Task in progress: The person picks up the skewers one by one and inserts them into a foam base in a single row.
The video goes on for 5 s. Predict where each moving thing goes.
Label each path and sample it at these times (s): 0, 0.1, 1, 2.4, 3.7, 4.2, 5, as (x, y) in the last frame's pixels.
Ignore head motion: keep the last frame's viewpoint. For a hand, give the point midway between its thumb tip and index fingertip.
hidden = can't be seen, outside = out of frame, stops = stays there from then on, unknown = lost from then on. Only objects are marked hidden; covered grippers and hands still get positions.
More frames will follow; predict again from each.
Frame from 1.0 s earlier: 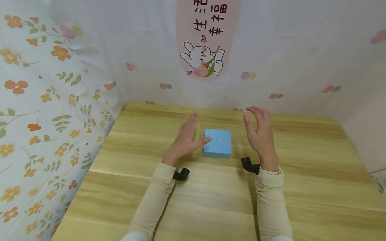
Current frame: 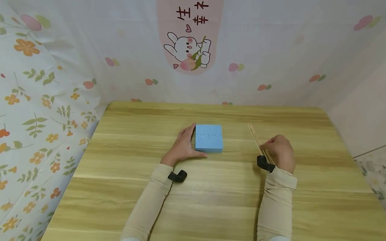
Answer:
thin bamboo skewer: (261, 145) (260, 144) (259, 126) (202, 113) (199, 116) stops
right hand: (265, 149) (266, 150) (262, 133) (200, 122) (199, 127) (210, 127) (264, 146)

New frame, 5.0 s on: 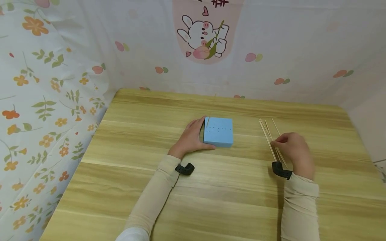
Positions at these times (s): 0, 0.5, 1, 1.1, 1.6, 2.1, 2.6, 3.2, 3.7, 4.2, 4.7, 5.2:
thin bamboo skewer: (273, 142) (273, 142) (273, 143) (274, 143) (274, 116) (220, 110) (217, 110) stops
right hand: (277, 144) (277, 144) (278, 145) (278, 144) (275, 119) (221, 113) (217, 115) (215, 116) (217, 117) (263, 132) (275, 144) (276, 145)

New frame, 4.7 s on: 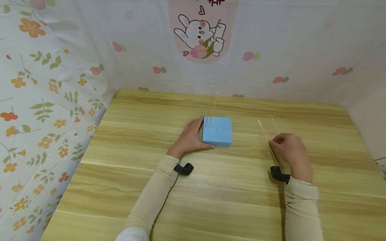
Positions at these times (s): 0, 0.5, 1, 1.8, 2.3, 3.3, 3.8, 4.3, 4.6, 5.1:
thin bamboo skewer: (270, 142) (271, 142) (272, 142) (273, 142) (269, 117) (220, 108) stops
right hand: (274, 142) (276, 144) (277, 145) (277, 145) (273, 123) (219, 114) (217, 116) (216, 116) (222, 117) (276, 134)

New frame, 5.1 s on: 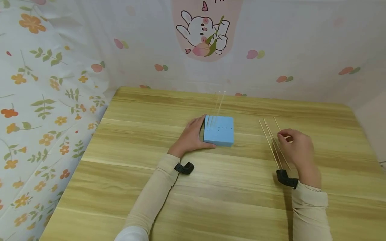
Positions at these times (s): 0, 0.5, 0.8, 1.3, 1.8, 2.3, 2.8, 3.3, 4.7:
thin bamboo skewer: (285, 142) (286, 141) (288, 141) (286, 111) (232, 105) (227, 107) (225, 109) stops
right hand: (280, 134) (291, 142) (296, 146) (287, 117) (233, 108) (226, 112) (224, 116) (224, 117) (278, 144)

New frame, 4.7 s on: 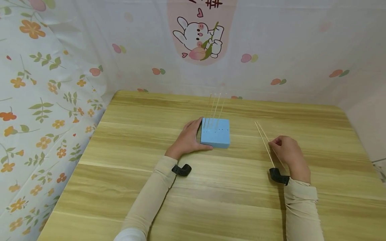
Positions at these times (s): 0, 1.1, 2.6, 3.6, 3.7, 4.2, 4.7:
thin bamboo skewer: (271, 145) (266, 128) (226, 111) stops
right hand: (274, 145) (269, 130) (225, 115) (266, 129) (274, 134) (273, 143) (276, 143)

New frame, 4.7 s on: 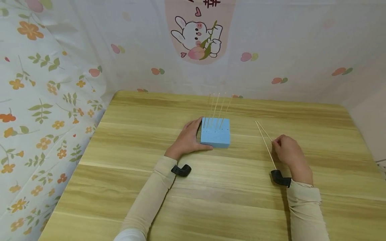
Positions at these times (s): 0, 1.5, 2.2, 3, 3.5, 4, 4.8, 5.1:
thin bamboo skewer: (273, 143) (229, 111) stops
thin bamboo skewer: (267, 146) (267, 146) (267, 146) (267, 146) (267, 146) (266, 145) (256, 112) (245, 106)
right hand: (277, 143) (230, 115) (228, 117) (250, 129) (273, 143) (268, 146) (258, 115) (243, 112)

